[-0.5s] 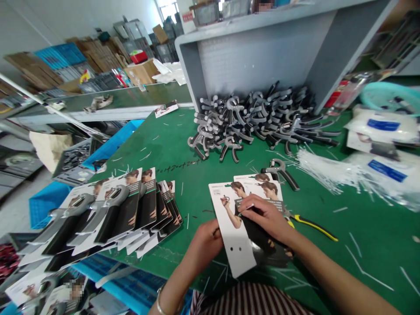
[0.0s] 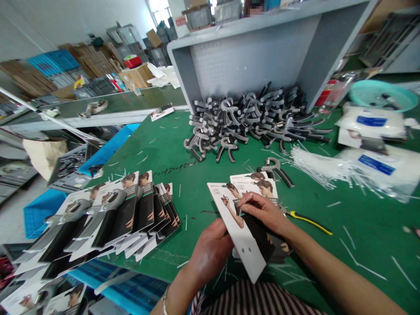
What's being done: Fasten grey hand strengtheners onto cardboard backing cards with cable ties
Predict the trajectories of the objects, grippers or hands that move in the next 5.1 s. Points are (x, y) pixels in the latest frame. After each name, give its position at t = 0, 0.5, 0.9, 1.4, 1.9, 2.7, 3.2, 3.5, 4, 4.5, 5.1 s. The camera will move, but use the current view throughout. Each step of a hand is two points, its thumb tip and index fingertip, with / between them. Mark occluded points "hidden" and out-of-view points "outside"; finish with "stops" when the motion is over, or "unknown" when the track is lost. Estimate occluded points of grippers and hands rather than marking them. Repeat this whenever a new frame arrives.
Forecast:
printed cardboard backing card: (241, 231) (237, 228) (234, 228) (233, 224) (231, 216) (231, 218) (243, 212) (244, 214) (232, 210) (253, 251) (241, 226)
white cable tie: (240, 208) (239, 211) (237, 211) (237, 210) (234, 210) (230, 211) hidden hidden hidden hidden hidden
white cable tie: hidden hidden hidden hidden hidden hidden hidden hidden (319, 190) (278, 200) (242, 190)
left hand: (237, 233)/(241, 224) (233, 228)/(235, 227) (229, 228)/(232, 227) (228, 226)/(230, 225) (222, 218)/(220, 209) (222, 215)/(217, 206) (236, 210)/(233, 205) (229, 219)/(226, 212) (214, 205)/(214, 198) (228, 229)/(230, 227) (217, 194)/(222, 203)
right hand: (242, 206)/(239, 206) (241, 211)/(239, 211) (241, 210)/(239, 211) (241, 208)/(239, 210) (238, 216)/(231, 213) (238, 206)/(235, 210) (328, 187)/(322, 185) (305, 170)/(306, 171) (310, 176)/(311, 183) (278, 192)/(280, 199) (239, 192)/(239, 191)

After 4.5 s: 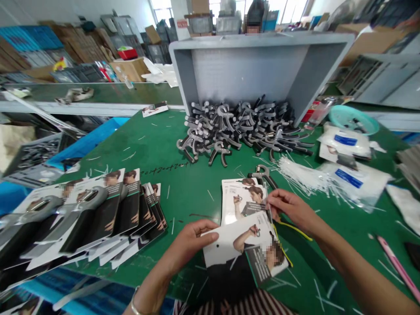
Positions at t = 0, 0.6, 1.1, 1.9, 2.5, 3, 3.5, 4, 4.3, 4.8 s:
printed cardboard backing card: (243, 255) (232, 230) (232, 221) (232, 225) (231, 232) (229, 234) (234, 235) (237, 235) (232, 235) (231, 239)
white cable tie: (268, 205) (236, 193) (223, 193) (226, 189) (219, 200) (218, 201) hidden hidden hidden hidden
left hand: (220, 232)/(221, 231) (210, 197)/(214, 205) (214, 192)/(214, 202) (215, 204)/(216, 199) (206, 241)/(218, 234) (208, 218)/(210, 206) (216, 218)/(223, 217) (217, 220)/(221, 220) (217, 221)/(218, 217) (217, 224)/(211, 210)
right hand: (269, 197)/(270, 204) (233, 195)/(233, 194) (221, 195)/(219, 194) (220, 194)/(220, 196) (218, 202)/(218, 205) (218, 202)/(218, 204) (222, 202)/(224, 204) (226, 201)/(227, 202) (223, 203)/(224, 205) (216, 219)/(216, 216)

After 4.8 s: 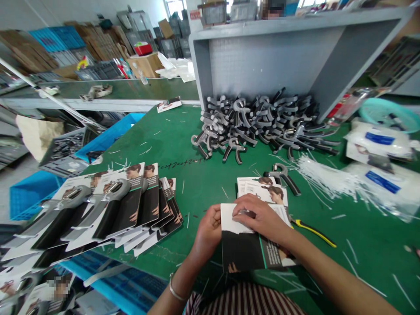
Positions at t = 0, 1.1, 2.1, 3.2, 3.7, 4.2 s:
printed cardboard backing card: (251, 241) (257, 210) stops
grey hand strengthener: (281, 175) (294, 165) (253, 206) stops
left hand: (235, 224)/(228, 209) (243, 226)/(239, 226) (232, 203)/(235, 199) (256, 202)/(259, 202) stops
right hand: (235, 219)/(234, 215) (298, 172)/(300, 172) (261, 218)/(261, 205) (262, 205)/(259, 210) (258, 207)/(258, 214) (259, 209)/(257, 214)

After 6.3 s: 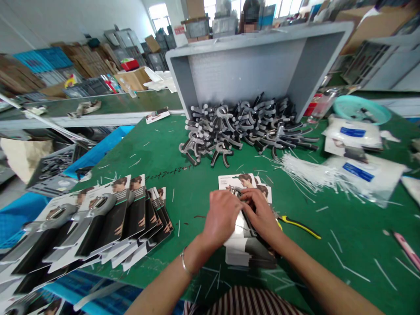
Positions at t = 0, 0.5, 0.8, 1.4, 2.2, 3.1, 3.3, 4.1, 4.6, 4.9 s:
printed cardboard backing card: (243, 210) (243, 210) (243, 210) (243, 210) (243, 210) (243, 210) (243, 210) (243, 210) (229, 223) (225, 234)
grey hand strengthener: (240, 203) (237, 206) (234, 207) (234, 209) (234, 209) (234, 209) (233, 207) (241, 209) (229, 216) (226, 225)
yellow and black cutting pliers: (295, 226) (295, 226) (295, 226) (295, 226) (295, 226) (295, 226) (295, 226) (295, 226) (305, 233) (299, 244)
left hand: (239, 208)/(241, 211) (247, 233)/(238, 222) (229, 235)/(226, 234) (230, 229)/(233, 226) (229, 228)/(230, 227) (225, 232)/(226, 238) (224, 228)/(224, 236) (224, 225)/(218, 214) (221, 223)/(212, 214) (218, 234)/(211, 220)
right hand: (243, 203)/(241, 201) (244, 208)/(243, 210) (240, 233)/(243, 237) (237, 232)/(237, 236) (237, 228)/(238, 231) (231, 234)/(233, 233) (236, 231)/(240, 233) (284, 230)/(284, 215) (306, 239)/(298, 228) unknown

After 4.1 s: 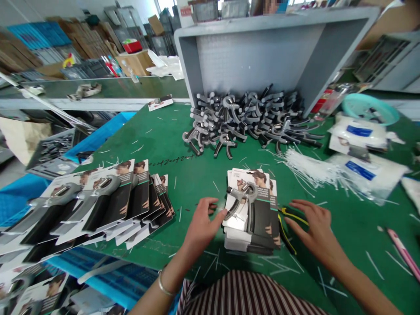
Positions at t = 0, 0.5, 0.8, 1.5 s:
printed cardboard backing card: (248, 204) (233, 213) (228, 223) (240, 234)
grey hand strengthener: (244, 199) (233, 204) (230, 211) (239, 220)
yellow and black cutting pliers: (289, 225) (311, 230) (306, 241) (280, 305)
left hand: (226, 212)/(221, 202) (224, 210)/(216, 202) (222, 219)/(215, 207) (229, 227)/(224, 212)
right hand: (284, 221)/(285, 207) (305, 230)/(298, 220) unknown

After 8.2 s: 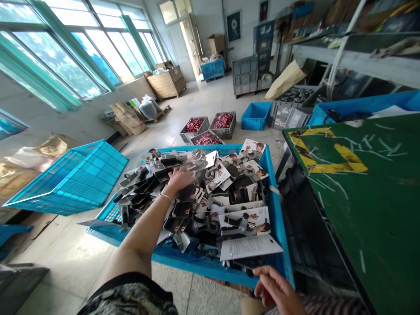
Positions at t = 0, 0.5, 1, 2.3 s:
stack of carded hand strengtheners: (169, 194) (163, 212) (161, 213) (161, 218)
carded hand strengthener with white back: (250, 248) (250, 248) (250, 248) (234, 220)
left hand: (196, 178)/(193, 174) (165, 196)/(165, 194) (177, 223)/(162, 214) (219, 226)/(213, 214)
right hand: (261, 271)/(254, 275) (269, 279)/(261, 281) (261, 283)/(256, 287) (242, 222)/(250, 202)

